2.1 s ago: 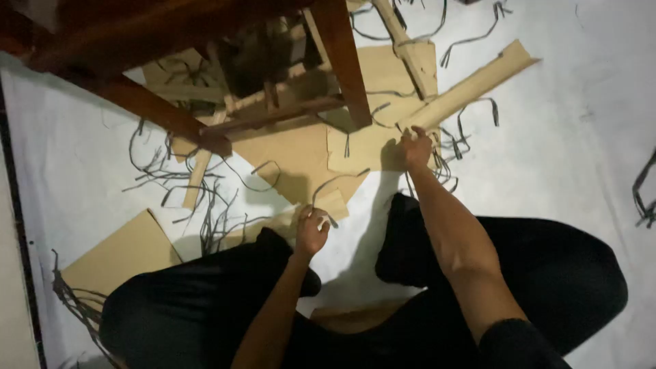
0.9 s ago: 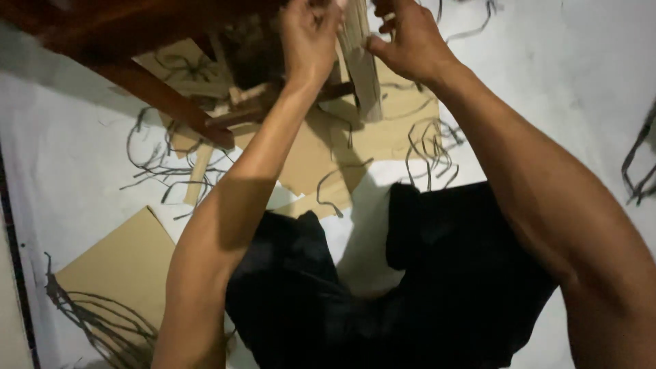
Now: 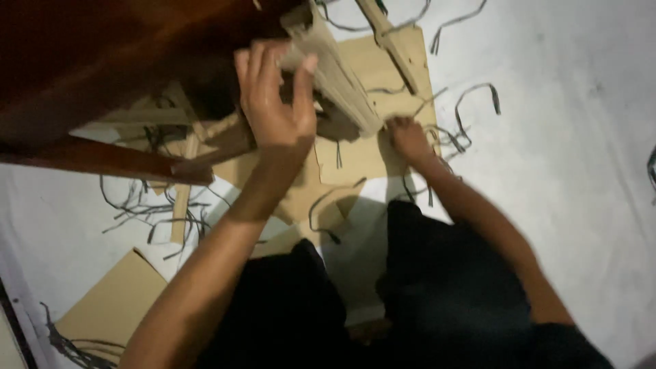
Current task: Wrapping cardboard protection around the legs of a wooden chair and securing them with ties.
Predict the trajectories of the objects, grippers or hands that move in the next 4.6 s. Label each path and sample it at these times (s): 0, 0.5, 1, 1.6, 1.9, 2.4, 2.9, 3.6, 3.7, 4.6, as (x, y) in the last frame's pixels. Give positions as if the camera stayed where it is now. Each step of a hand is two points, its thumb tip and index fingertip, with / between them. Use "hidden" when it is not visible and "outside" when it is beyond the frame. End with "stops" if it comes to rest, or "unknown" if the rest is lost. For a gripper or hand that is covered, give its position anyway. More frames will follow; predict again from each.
long folded cardboard strip: (333, 74) (321, 107) (316, 115) (323, 107) (322, 109) (318, 102) (315, 104) (335, 94) (337, 98) (344, 117)
dark string tie: (416, 111) (395, 44) (340, 76) (346, 84) (366, 98) (364, 111) (358, 108) (374, 130) (375, 135) (392, 126)
left hand: (308, 56)/(295, 42) (304, 65)/(294, 56) (289, 70)/(272, 58) (297, 70)/(282, 69) (293, 71)/(277, 69) (291, 73)/(278, 74) (288, 66)/(274, 68) (299, 41)/(314, 30) (308, 33)/(329, 22) (297, 30)/(318, 19)
right hand: (393, 136)/(389, 121) (402, 47)/(399, 39) (321, 61)/(326, 41) (339, 64)/(326, 44) (328, 73)/(330, 45) (323, 52)/(322, 31) (318, 52)/(335, 36) (302, 72)/(308, 35) (307, 78)/(311, 27) (315, 88)/(329, 27)

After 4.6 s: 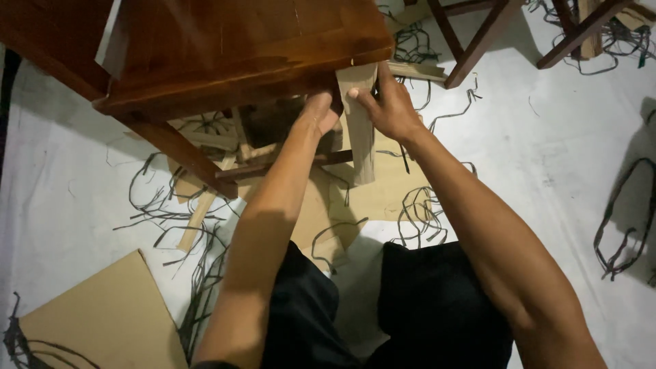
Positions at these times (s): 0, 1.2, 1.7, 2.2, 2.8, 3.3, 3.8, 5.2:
long folded cardboard strip: (361, 123) (351, 105) (353, 106) (353, 106) (351, 107) (357, 103) stops
dark string tie: (395, 131) (357, 81) (351, 82) (343, 71) (345, 73) (348, 78) (358, 75) (356, 73)
left hand: (333, 69)/(347, 67) (346, 87)/(340, 90) (345, 97)/(336, 99) (333, 79)/(335, 73) (342, 76)/(341, 77) (337, 77)/(342, 76) (329, 74)/(335, 72) (312, 77)/(316, 77)
right hand: (352, 90)/(367, 58) (367, 84)/(360, 75) (355, 82)/(362, 75) (349, 80)/(349, 80) (350, 82)/(354, 79) (357, 80)/(359, 78) (371, 87)/(378, 87) (370, 67)/(375, 74)

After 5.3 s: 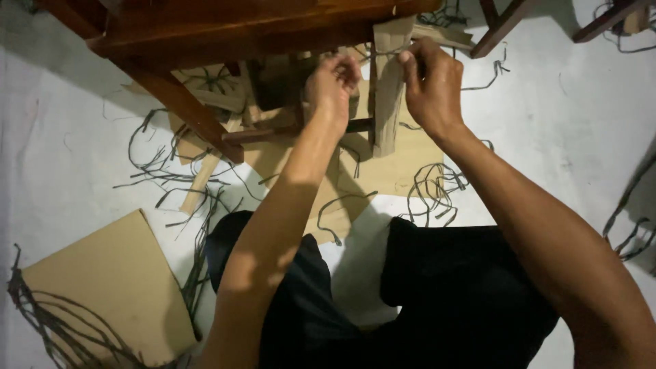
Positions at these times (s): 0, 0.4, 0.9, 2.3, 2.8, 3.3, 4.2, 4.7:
dark string tie: (390, 52) (389, 56) (392, 62) (383, 58) (376, 58) (378, 58) (386, 60) (386, 60)
left hand: (336, 58)/(348, 58) (376, 55)/(371, 59) (380, 63)/(383, 62) (373, 59)/(375, 62) (372, 66)/(372, 57) (370, 61)/(366, 60) (371, 73)/(363, 62) (353, 98)/(342, 84)
right hand: (404, 51)/(410, 61) (399, 58)/(401, 68) (398, 72)/(402, 75) (388, 62)/(387, 56) (380, 61)/(383, 56) (394, 50)/(393, 56) (384, 95)/(400, 77) (429, 153)/(435, 148)

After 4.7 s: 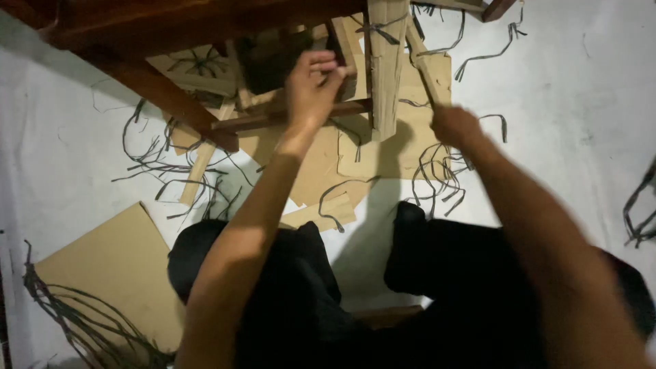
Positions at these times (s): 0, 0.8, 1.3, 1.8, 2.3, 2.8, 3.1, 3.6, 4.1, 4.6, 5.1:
dark string tie: (435, 162) (426, 139) (388, 52) (387, 59) (362, 53) (355, 46) (334, 66) (356, 94) (364, 85) (359, 78) (371, 62)
dark string tie: hidden (422, 161) (374, 141) stops
left hand: (345, 69)/(332, 54) (364, 64)/(352, 52) (382, 42)/(350, 23) (344, 20)/(344, 29) (353, 29)/(360, 22) (327, 25)/(325, 25) (340, 46)/(341, 38) (348, 91)/(366, 76) (377, 102)/(394, 88) (343, 40)/(347, 16) (368, 50)/(360, 46)
right hand: (433, 125)/(439, 120) (414, 139)/(419, 140) (399, 45)/(394, 31) (375, 44)/(379, 8) (376, 54)/(378, 19) (378, 36)/(391, 23) (405, 35)/(405, 30) (400, 53)/(400, 45) (391, 55)/(395, 36) (384, 58)/(378, 52) (382, 55)/(382, 44)

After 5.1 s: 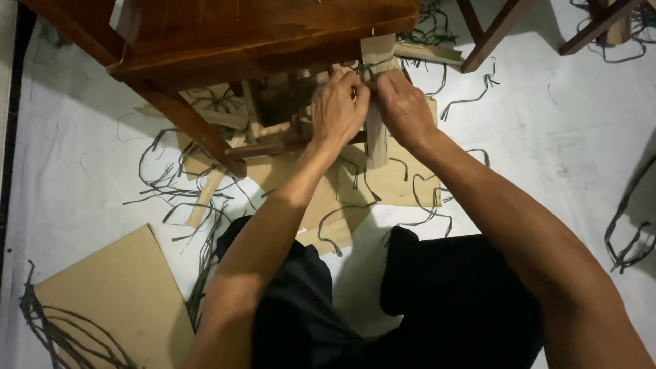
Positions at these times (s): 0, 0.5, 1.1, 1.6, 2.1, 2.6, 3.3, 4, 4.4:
dark string tie: (370, 86) (369, 80) (383, 79) (377, 82) (373, 85) (375, 91) (369, 89) stops
left hand: (365, 90)/(358, 87) (358, 75)/(359, 81) (342, 70)/(345, 74) (344, 71)/(348, 75) (360, 80)/(357, 80) (364, 81)/(372, 87) (364, 88)/(363, 87) (361, 90)/(357, 83) (354, 77)/(350, 75)
right hand: (376, 94)/(376, 86) (377, 87)/(381, 86) (410, 85)/(414, 72) (385, 85)/(394, 80) (388, 87)/(387, 90) (365, 105)/(360, 110) (375, 82)/(370, 92) (375, 86)/(365, 95) (383, 89)/(374, 102)

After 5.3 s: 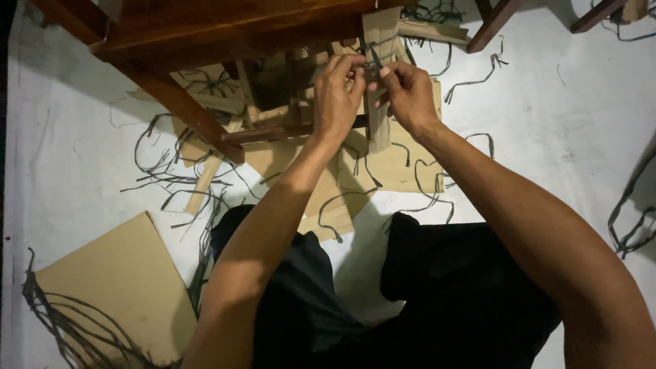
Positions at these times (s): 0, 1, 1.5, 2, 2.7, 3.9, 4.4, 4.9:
dark string tie: (373, 70) (370, 66) (365, 68) (379, 51) (371, 69) stops
dark string tie: (373, 153) (373, 153) (373, 153) (396, 138) (409, 132) (382, 93) (364, 101) (362, 88)
left hand: (359, 70)/(362, 59) (342, 52)/(339, 53) (363, 82)/(340, 57) (363, 64)/(355, 50) (349, 106)/(333, 79) (350, 105)/(351, 104) (352, 115)/(356, 113) (347, 91)/(359, 81)
right hand: (383, 69)/(374, 78) (395, 69)/(389, 82) (376, 115)/(385, 113) (405, 151)/(403, 141) (401, 131)/(408, 131) (400, 99)/(400, 88) (374, 99)/(373, 87) (368, 104)/(363, 98)

